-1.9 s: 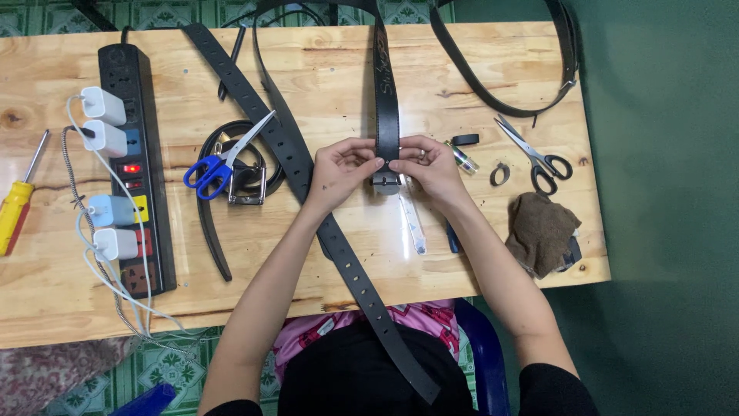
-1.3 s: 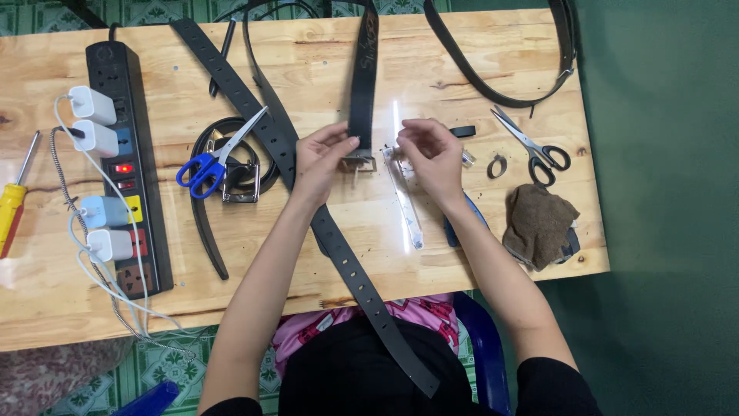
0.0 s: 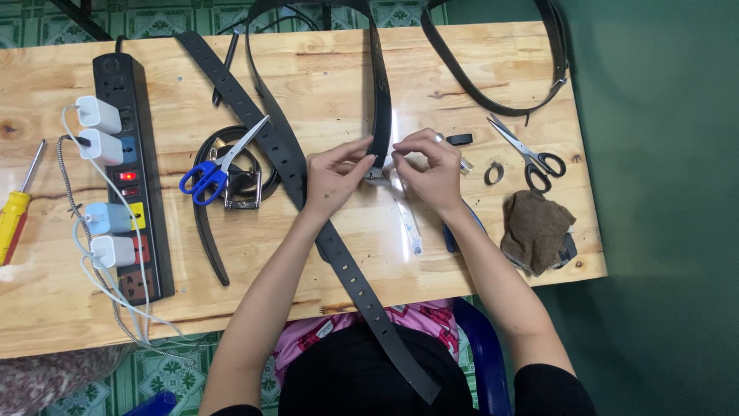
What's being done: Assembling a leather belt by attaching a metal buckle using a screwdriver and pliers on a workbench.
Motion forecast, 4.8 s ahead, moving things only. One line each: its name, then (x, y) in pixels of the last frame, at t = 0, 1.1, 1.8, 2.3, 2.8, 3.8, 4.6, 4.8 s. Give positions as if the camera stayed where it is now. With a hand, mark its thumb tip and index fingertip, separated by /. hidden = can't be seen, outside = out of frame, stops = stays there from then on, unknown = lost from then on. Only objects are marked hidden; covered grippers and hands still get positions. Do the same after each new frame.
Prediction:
black leather belt with lettering and metal buckle: (382, 104) (386, 103) (388, 103) (387, 104) (387, 104) (367, 89) (377, 90) (377, 90)
left hand: (371, 157)/(369, 135) (377, 171)/(381, 143) (374, 167)/(376, 138) (372, 169)/(376, 141) (374, 169)/(376, 140) (366, 156)/(363, 130) stops
right hand: (395, 153)/(393, 146) (386, 161)/(384, 156) (386, 161)/(382, 163) (382, 162)/(377, 162) (382, 160)/(379, 157) (370, 159)/(374, 153) (384, 159)/(384, 139) (387, 159)/(386, 136)

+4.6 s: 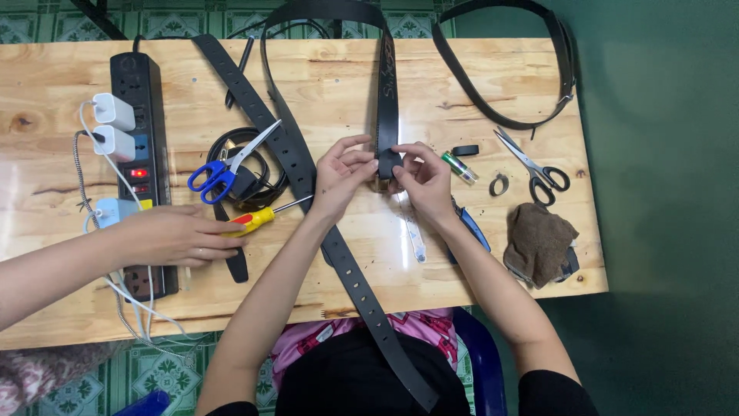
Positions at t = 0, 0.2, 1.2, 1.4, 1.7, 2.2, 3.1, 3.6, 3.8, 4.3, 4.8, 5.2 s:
black leather belt with lettering and metal buckle: (388, 102) (387, 101) (381, 107) (387, 108) (386, 106) (375, 116) (347, 125) (349, 122) (359, 116) (381, 111) (386, 110) (382, 102)
left hand: (375, 164)/(368, 137) (377, 164)/(371, 140) (379, 179)/(378, 155) (382, 179)/(381, 153) (381, 178)/(379, 152) (382, 201)/(387, 172) (385, 212)/(387, 179) (384, 209)/(387, 178) (384, 200)/(388, 171) (383, 177)/(374, 149) (386, 181)/(385, 162) (386, 177)/(382, 172)
right hand: (393, 169)/(393, 149) (395, 168)/(395, 146) (385, 187)/(388, 164) (387, 185)/(391, 161) (394, 177)/(391, 160) (390, 190)/(389, 158) (391, 210)/(383, 186) (392, 205)/(385, 178) (394, 200)/(390, 174) (384, 182)/(383, 162) (391, 176)/(403, 167) (392, 178)/(406, 167)

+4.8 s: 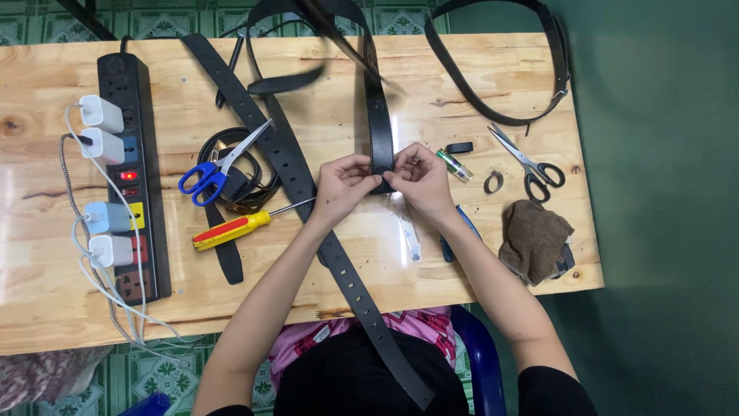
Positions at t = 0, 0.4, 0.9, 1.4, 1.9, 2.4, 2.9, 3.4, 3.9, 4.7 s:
black leather belt with lettering and metal buckle: (378, 109) (374, 101) (375, 102) (375, 106) (377, 106) (373, 120) (364, 122) (354, 126) (375, 117) (374, 106)
left hand: (380, 180)/(378, 161) (380, 177)/(376, 171) (373, 164)/(369, 174) (352, 144)/(379, 171) (387, 182)/(383, 169) (379, 183)/(378, 173) (379, 181)/(374, 180) (375, 185)/(369, 187) (377, 173)/(379, 164) (376, 176)/(382, 164)
right hand: (384, 175)/(397, 165) (385, 177)/(399, 166) (388, 178)/(400, 168) (388, 182)/(401, 174) (394, 183)/(393, 172) (302, 299)/(295, 285) outside outside (345, 271)/(360, 280) (397, 166)/(402, 167)

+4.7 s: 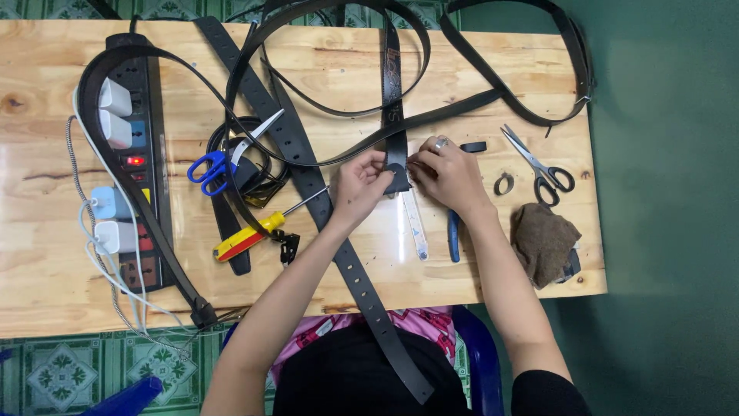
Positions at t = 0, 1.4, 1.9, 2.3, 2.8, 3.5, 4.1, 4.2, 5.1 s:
left hand: (390, 173)/(396, 161) (398, 173)/(400, 154) (397, 173)/(396, 152) (398, 175)/(397, 154) (394, 172)/(393, 151) (393, 176)/(397, 153) (386, 169)/(388, 146) (387, 172)/(368, 129) (411, 192)/(409, 178)
right hand: (412, 164)/(417, 165) (409, 171)/(410, 172) (408, 170)/(406, 172) (405, 169)/(405, 170) (405, 172)/(401, 173) (407, 174)/(404, 172) (418, 161)/(419, 164) (424, 157)/(429, 154) (401, 172)/(408, 162)

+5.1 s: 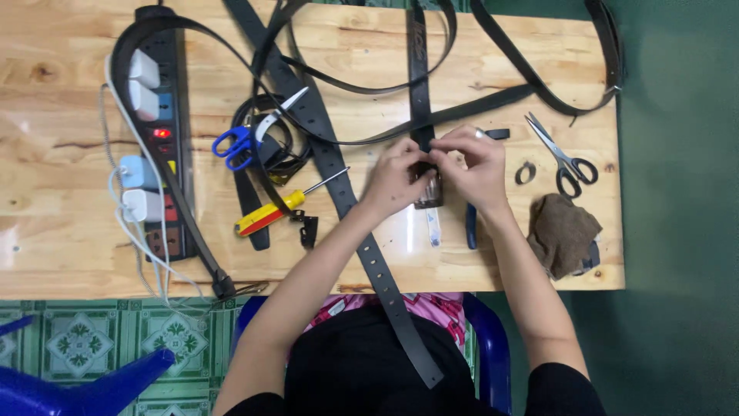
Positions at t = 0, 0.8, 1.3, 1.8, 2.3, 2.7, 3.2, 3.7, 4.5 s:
yellow and red screwdriver: (285, 206) (285, 206) (285, 206) (285, 206) (285, 206) (249, 220) (313, 208) (569, 115) (563, 150)
left hand: (434, 174)/(433, 160) (431, 164)/(391, 154) (422, 151)/(406, 149) (379, 147)/(366, 160) (430, 177)/(430, 171) (426, 177)/(430, 172) (432, 175)/(435, 166) (431, 167)/(434, 146) (424, 162)/(428, 139)
right hand: (426, 152)/(434, 142) (352, 166)/(346, 165) (358, 169)/(354, 164) (335, 170)/(334, 171) (296, 204)/(307, 208) (268, 204)/(272, 206) (324, 205)/(312, 203) (547, 130)/(562, 107) (559, 154)/(582, 129)

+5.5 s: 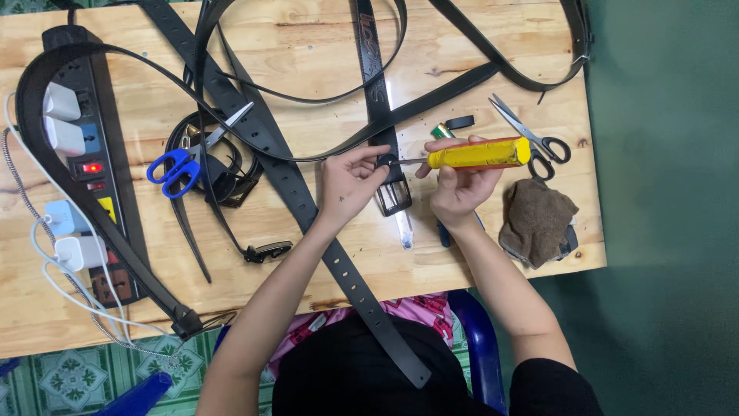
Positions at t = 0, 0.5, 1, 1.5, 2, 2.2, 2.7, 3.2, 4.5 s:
yellow and red screwdriver: (464, 156) (461, 154) (453, 143) (438, 143) (432, 147) (436, 143) (436, 161) (427, 146) (414, 136)
right hand: (446, 169)/(471, 140) (443, 167)/(467, 140) (406, 160)/(417, 130) (396, 162)/(394, 153) (393, 162)/(394, 154) (390, 165)/(390, 149) (391, 165)/(392, 160) (387, 160)/(390, 154) (385, 158)/(391, 154)

